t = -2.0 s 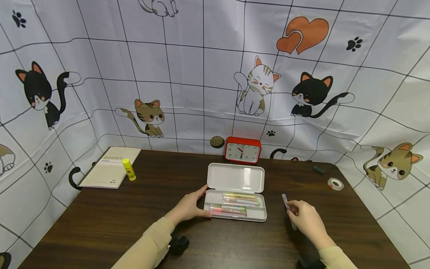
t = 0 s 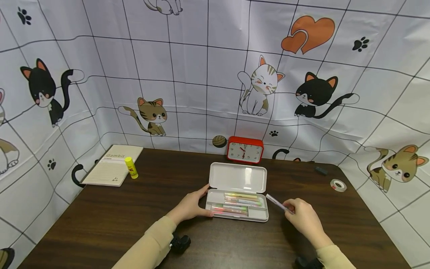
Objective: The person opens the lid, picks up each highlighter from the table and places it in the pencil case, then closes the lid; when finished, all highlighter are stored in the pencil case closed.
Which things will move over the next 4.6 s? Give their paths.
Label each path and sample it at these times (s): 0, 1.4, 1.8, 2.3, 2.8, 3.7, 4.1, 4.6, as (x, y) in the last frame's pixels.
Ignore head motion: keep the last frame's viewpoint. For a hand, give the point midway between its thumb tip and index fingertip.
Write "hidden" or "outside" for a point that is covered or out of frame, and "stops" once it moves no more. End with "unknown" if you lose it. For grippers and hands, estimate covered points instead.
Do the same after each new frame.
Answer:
pale purple highlighter: (279, 204) (239, 206) (231, 206) stops
right hand: (282, 208) (245, 207) (233, 207) (229, 206) (229, 205) (253, 198) (264, 196) (262, 193)

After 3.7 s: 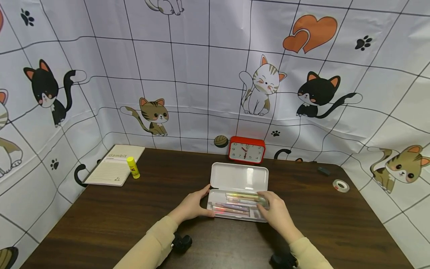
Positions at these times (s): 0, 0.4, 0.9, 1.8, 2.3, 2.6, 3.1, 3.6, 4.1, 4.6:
right hand: (254, 198) (265, 196) (264, 194) (262, 194) (262, 194) (263, 193) (267, 187) (270, 185) (267, 188) (264, 198)

